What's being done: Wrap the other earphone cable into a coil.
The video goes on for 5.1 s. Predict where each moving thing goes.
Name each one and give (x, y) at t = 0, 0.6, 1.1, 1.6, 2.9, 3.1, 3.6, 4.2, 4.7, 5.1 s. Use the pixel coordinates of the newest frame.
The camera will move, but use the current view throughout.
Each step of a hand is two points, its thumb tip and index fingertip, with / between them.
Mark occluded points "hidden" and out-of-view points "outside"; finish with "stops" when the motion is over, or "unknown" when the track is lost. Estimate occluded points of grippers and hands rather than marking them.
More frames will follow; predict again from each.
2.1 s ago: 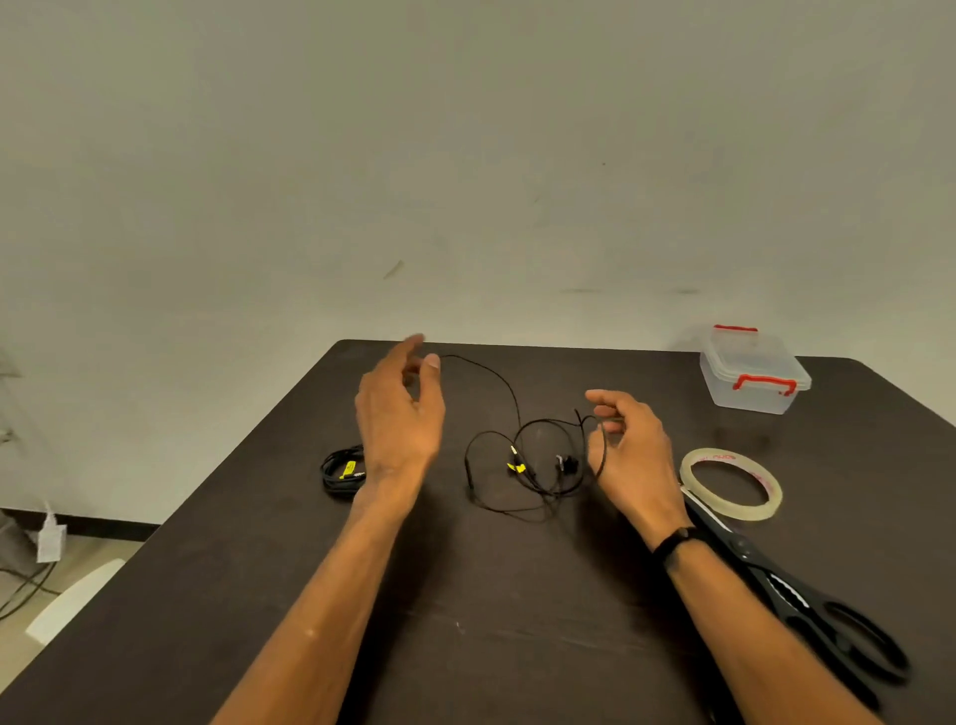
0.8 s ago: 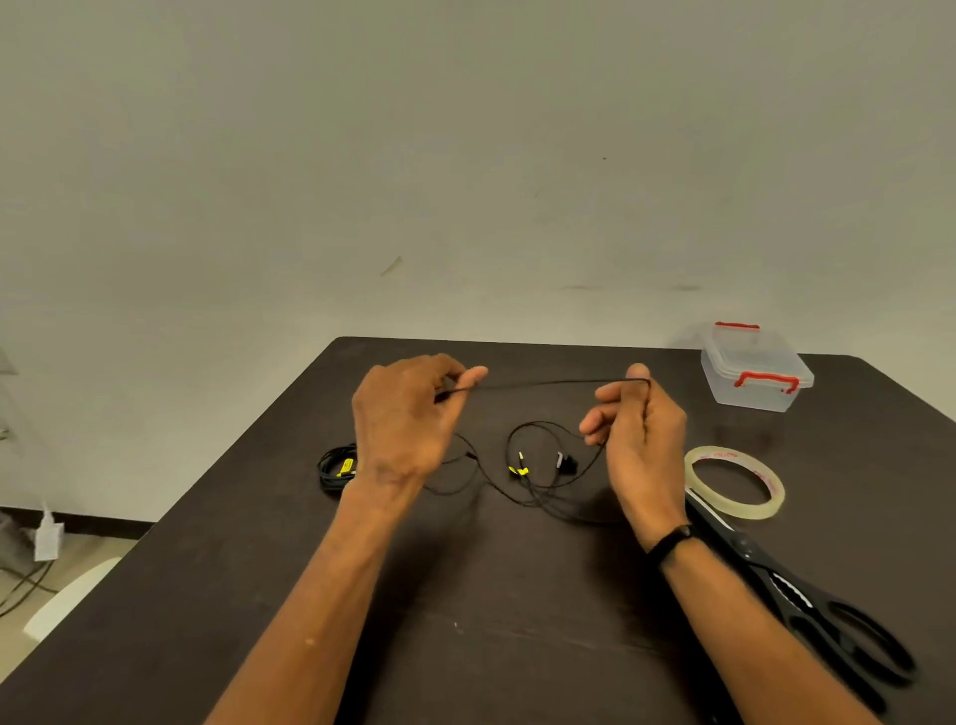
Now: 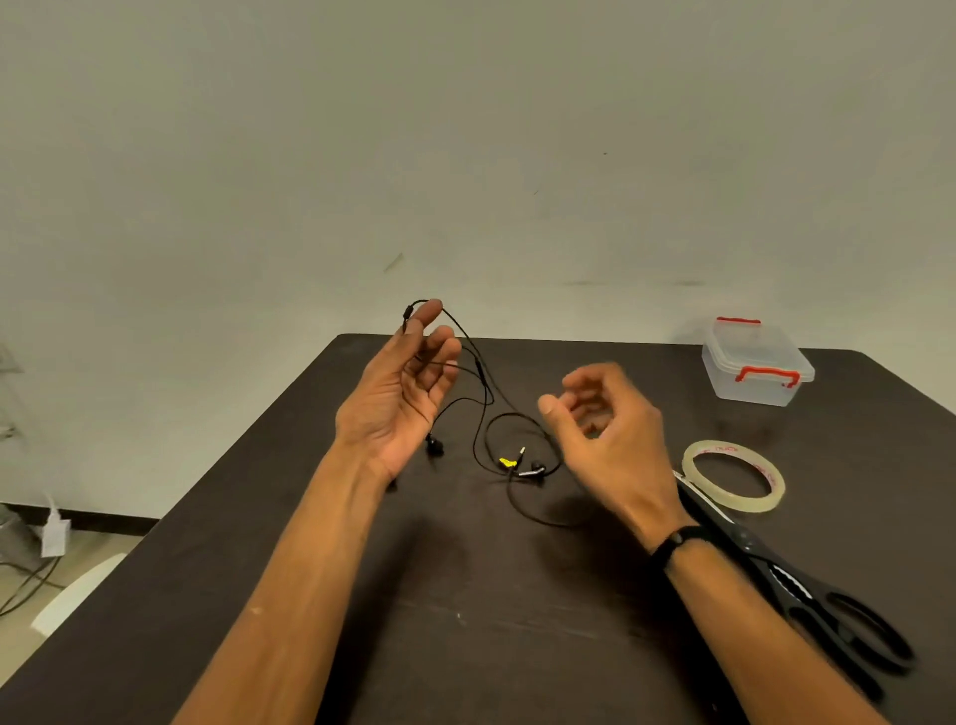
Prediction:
black earphone cable with yellow tag: (487, 419) (475, 401) (534, 418) (458, 364) (511, 400) (522, 406) (522, 398) (506, 411) (522, 388) (518, 390)
left hand: (424, 325)/(442, 309) (425, 369)/(378, 371) (538, 396)/(537, 351) (538, 403)/(560, 362) (494, 360)/(461, 410) (511, 374)/(484, 424) (505, 387)/(482, 422) (521, 387)/(512, 418) (506, 392)/(509, 420) (501, 371)/(494, 389)
right hand: (544, 400)/(568, 388) (554, 403)/(551, 413) (554, 393)/(552, 399) (543, 413)/(548, 390) (612, 403)/(607, 398) (547, 410)/(551, 378) (587, 386)/(581, 394) (531, 417)/(519, 378) (606, 381)/(592, 379) (609, 381)/(622, 343)

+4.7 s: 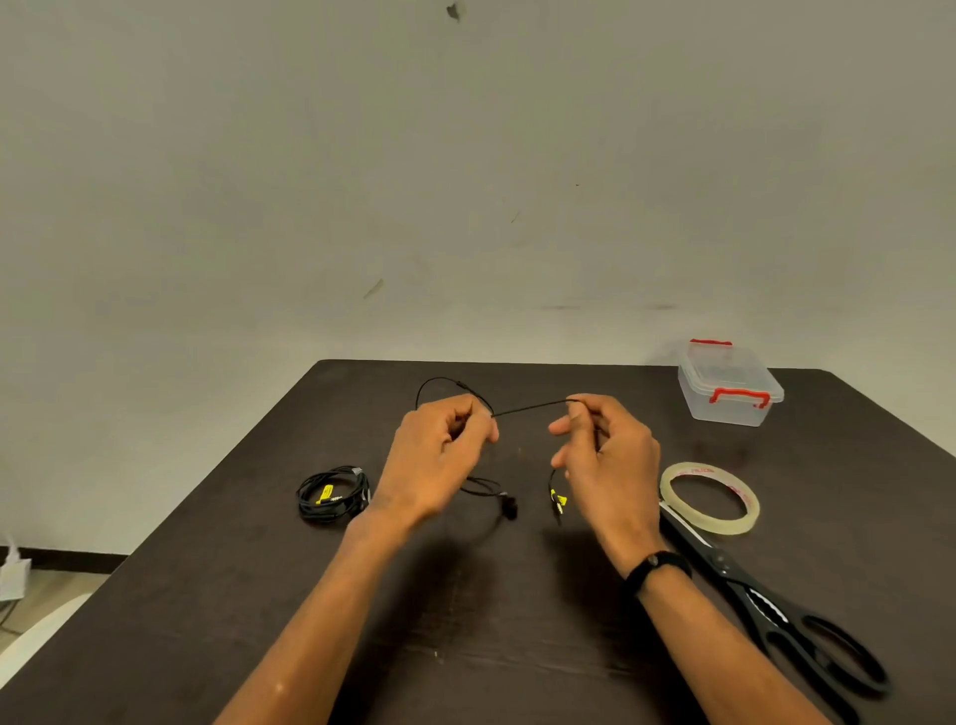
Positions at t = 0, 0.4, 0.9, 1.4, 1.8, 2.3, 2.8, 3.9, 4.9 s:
black earphone cable with yellow tag: (499, 416) (494, 417) (503, 429) (516, 399) (514, 385) (504, 459) (539, 395) (500, 462) (554, 405)
left hand: (482, 420)/(485, 449) (477, 399)/(470, 417) (492, 415)/(486, 425) (443, 397)/(451, 404) (466, 391)/(473, 393) (503, 414)/(512, 416) (475, 409)/(480, 405) (415, 380)/(411, 374) (493, 402)/(502, 438)
right hand: (581, 407)/(567, 405) (583, 407)/(595, 369) (544, 418)/(536, 413) (637, 407)/(624, 410) (569, 410)/(608, 348) (528, 420)/(524, 401) (639, 381)/(626, 380) (562, 418)/(553, 419) (641, 396)/(628, 392)

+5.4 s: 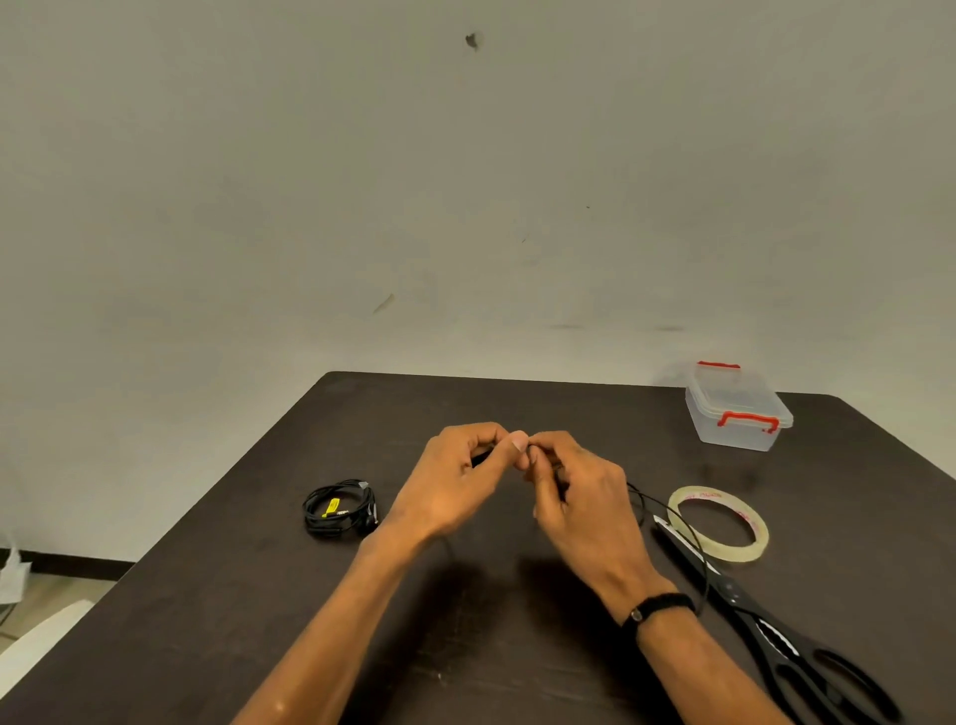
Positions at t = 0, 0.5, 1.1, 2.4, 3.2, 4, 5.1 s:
black earphone cable with yellow tag: (638, 501) (565, 425) (501, 509) (523, 495) (585, 479) (533, 508) (589, 463)
left hand: (523, 433)/(524, 469) (499, 423)/(490, 473) (524, 448)/(540, 476) (491, 401)/(453, 466) (578, 500)/(533, 533) (525, 429)/(496, 482) (571, 480)/(521, 524)
right hand: (534, 453)/(523, 447) (628, 416)/(620, 416) (541, 430)/(531, 491) (503, 441)/(507, 477) (641, 407)/(605, 396) (533, 423)/(487, 502) (674, 381)/(592, 395)

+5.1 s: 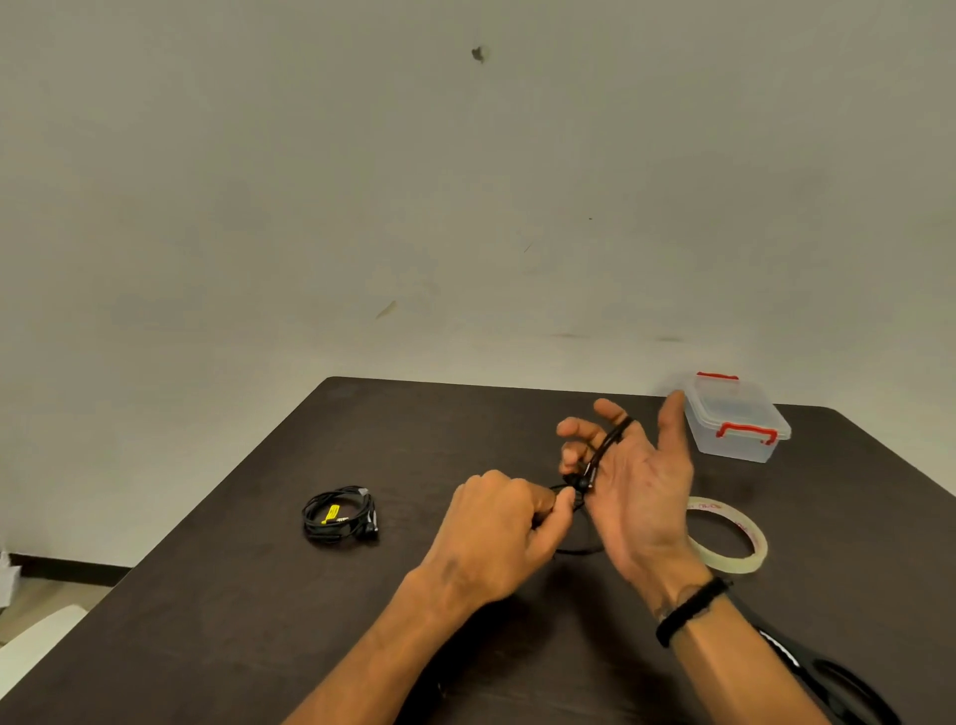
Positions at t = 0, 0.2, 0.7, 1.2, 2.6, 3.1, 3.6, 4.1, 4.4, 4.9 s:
black earphone cable with yellow tag: (590, 472) (578, 478) (553, 500) (516, 517) (596, 465) (533, 491) (494, 535) (526, 494) (543, 488) (597, 463)
left hand: (571, 489)/(521, 533) (560, 473)/(516, 518) (566, 451)/(532, 509) (521, 430)/(464, 474) (570, 476)/(519, 523) (500, 416)/(460, 476) (477, 399)/(443, 471) (503, 466)/(512, 505) (513, 489)/(518, 517) (578, 483)/(534, 531)
right hand: (675, 392)/(593, 405) (626, 400)/(555, 426) (603, 409)/(529, 448) (510, 453)/(474, 513) (681, 397)/(592, 412) (548, 433)/(499, 483) (513, 429)/(480, 533) (603, 390)/(527, 480) (663, 384)/(560, 432) (677, 391)/(586, 431)

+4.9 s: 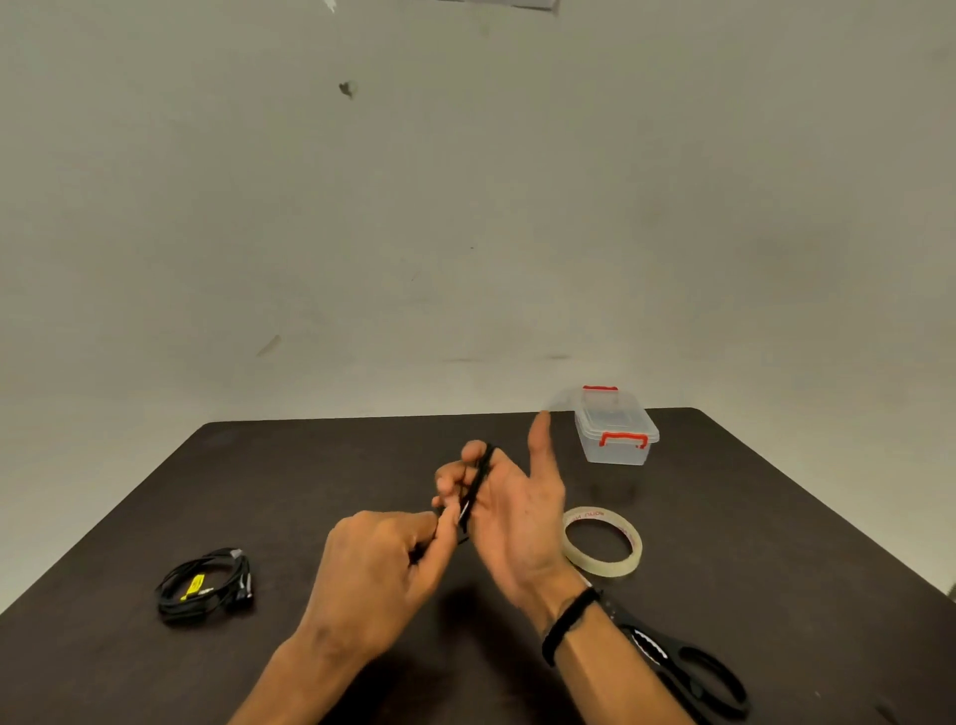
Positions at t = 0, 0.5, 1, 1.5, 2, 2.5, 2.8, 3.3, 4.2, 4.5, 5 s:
black earphone cable with yellow tag: (474, 492) (406, 554) (391, 570) (426, 528) (478, 488) (405, 578) (396, 551) (412, 544) (421, 544) (428, 539) (431, 527)
left hand: (456, 516)/(412, 572) (405, 483)/(378, 541) (379, 456)/(333, 532) (403, 525)/(415, 548) (446, 518)/(394, 567) (399, 478)/(357, 535) (399, 464)/(360, 521) (397, 498)/(398, 487) (428, 542)/(449, 534) (415, 523)/(443, 522) (420, 506)/(422, 504)
right hand: (540, 414)/(465, 460) (407, 468)/(371, 551) (432, 440)/(377, 564) (524, 415)/(425, 477) (572, 417)/(483, 452) (412, 474)/(372, 580) (400, 471)/(411, 562) (424, 484)/(459, 524) (437, 495)/(475, 523) (443, 491)/(472, 522) (435, 483)/(421, 512)

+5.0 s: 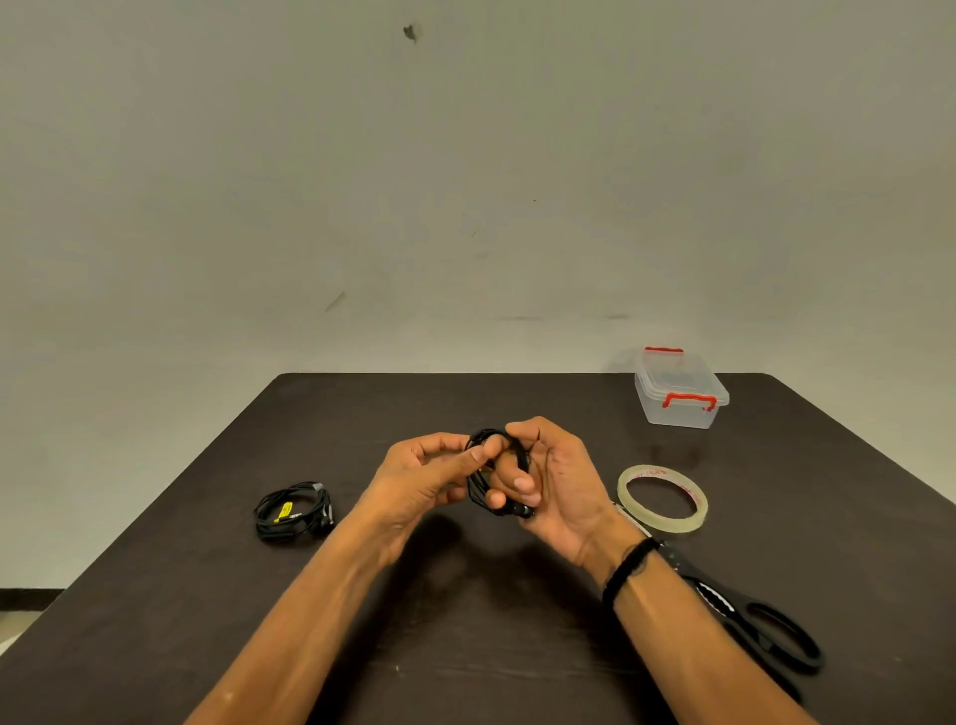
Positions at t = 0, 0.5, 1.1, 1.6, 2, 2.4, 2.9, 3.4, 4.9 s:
black earphone cable with yellow tag: (499, 471) (487, 468) (501, 465) (481, 473) (456, 481) (450, 495) (460, 477) (470, 471) (454, 499)
left hand: (489, 450)/(489, 450) (477, 448)/(486, 447) (462, 448)/(473, 450) (441, 444)/(453, 441) (443, 442)/(450, 445) (449, 442)/(459, 448) (439, 431)/(456, 437) (456, 441)/(465, 437) (429, 464)/(427, 490)
right hand: (503, 429)/(490, 455) (495, 443)/(476, 449) (507, 432)/(500, 457) (490, 437)/(475, 464) (478, 460)/(471, 475) (465, 467)/(460, 448) (484, 454)/(477, 448) (491, 450)/(478, 441) (481, 485)/(488, 511)

